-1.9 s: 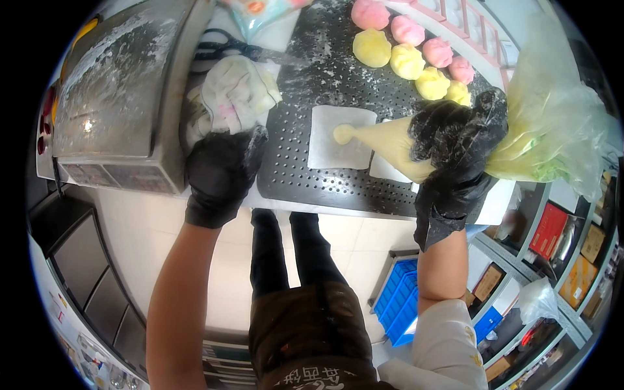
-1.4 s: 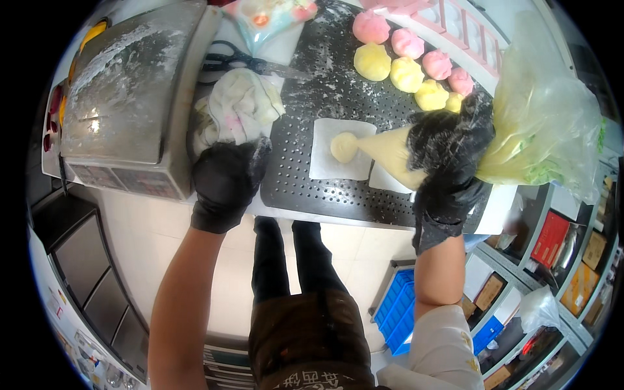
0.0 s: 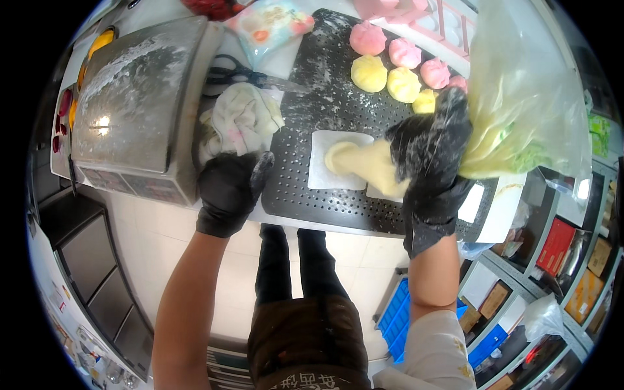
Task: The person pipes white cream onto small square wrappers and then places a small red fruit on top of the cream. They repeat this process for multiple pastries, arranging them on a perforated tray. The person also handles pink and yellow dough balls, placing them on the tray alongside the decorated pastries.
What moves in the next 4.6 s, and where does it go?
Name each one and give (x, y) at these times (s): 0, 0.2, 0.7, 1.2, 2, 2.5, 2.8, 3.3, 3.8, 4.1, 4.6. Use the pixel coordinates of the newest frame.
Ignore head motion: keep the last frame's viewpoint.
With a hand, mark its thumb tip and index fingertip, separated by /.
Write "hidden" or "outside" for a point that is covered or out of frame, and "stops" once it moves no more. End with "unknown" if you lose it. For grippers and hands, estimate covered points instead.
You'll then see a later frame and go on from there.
piping bag of cream: (381, 165) (410, 154) (390, 149) (382, 161) (467, 209) (437, 188) (438, 193) (437, 196) (438, 195) (447, 180) (444, 177)
left hand: (268, 160)/(260, 163) (268, 160)/(258, 165) (267, 161)/(256, 163) (267, 159)/(258, 166) (261, 159)/(256, 162) (256, 157)/(250, 154) stops
right hand: (463, 106)/(435, 94) (480, 111)/(469, 89) (362, 122)/(400, 69) (432, 119)/(424, 99) (503, 204)/(519, 194) (497, 175)/(459, 174) (495, 179)/(460, 180) (489, 184)/(471, 176) (495, 177)/(477, 153) (504, 168)/(488, 142) (496, 162)/(487, 137)

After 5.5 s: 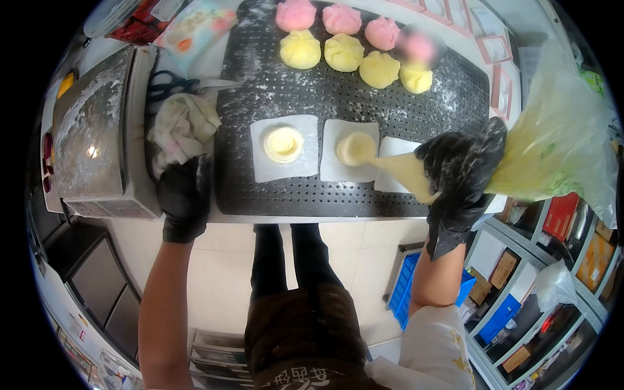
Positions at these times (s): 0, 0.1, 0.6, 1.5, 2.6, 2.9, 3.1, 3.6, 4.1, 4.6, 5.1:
piping bag of cream: (411, 173) (400, 176) (515, 192) (439, 180) (448, 172) (433, 182) (446, 170) (439, 175) (432, 187) (444, 192) (541, 242)
left hand: (202, 165)/(199, 157) (203, 164)/(200, 159) (203, 163)/(200, 159) (193, 158)/(191, 156) (191, 158)/(191, 157) (193, 158)/(192, 156) (192, 158)/(189, 156) (193, 158)/(192, 158) (192, 159)/(192, 157) stops
right hand: (473, 149)/(470, 108) (464, 148)/(456, 109) (555, 189)/(542, 168) (493, 175)/(456, 167) (497, 158)/(469, 166) (466, 161)/(456, 150) (493, 154)/(467, 153) (487, 156)/(456, 161) (466, 168)/(467, 144) (489, 170)/(485, 141) (527, 203)/(537, 197)

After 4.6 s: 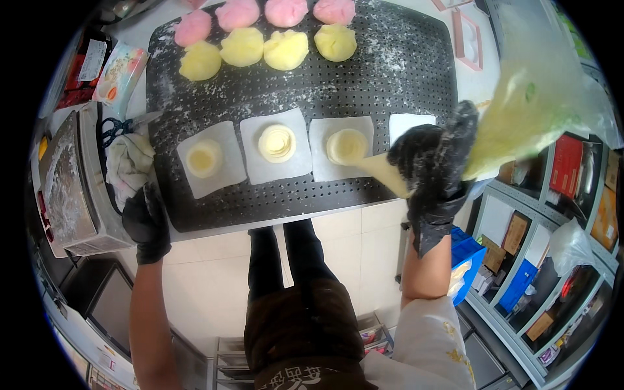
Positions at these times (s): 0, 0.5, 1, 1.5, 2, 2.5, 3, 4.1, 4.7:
piping bag of cream: (385, 172) (544, 211) (437, 146) (438, 141) (437, 141) (495, 148) (496, 157) (511, 151) (521, 138)
left hand: (147, 188)/(149, 186) (146, 190)/(148, 187) (138, 198)/(133, 188) (136, 200)/(132, 189) (139, 195)/(136, 188) (140, 195)/(135, 186) (140, 194)/(137, 187) (140, 196)/(138, 187) (143, 190)/(144, 190)
right hand: (441, 132)/(434, 94) (519, 164)/(532, 155) (488, 131)/(462, 124) (489, 131)/(470, 107) (491, 126)/(467, 105) (471, 119)/(468, 101) (474, 130)/(478, 103) (480, 121)/(476, 112) (486, 132)/(480, 123)

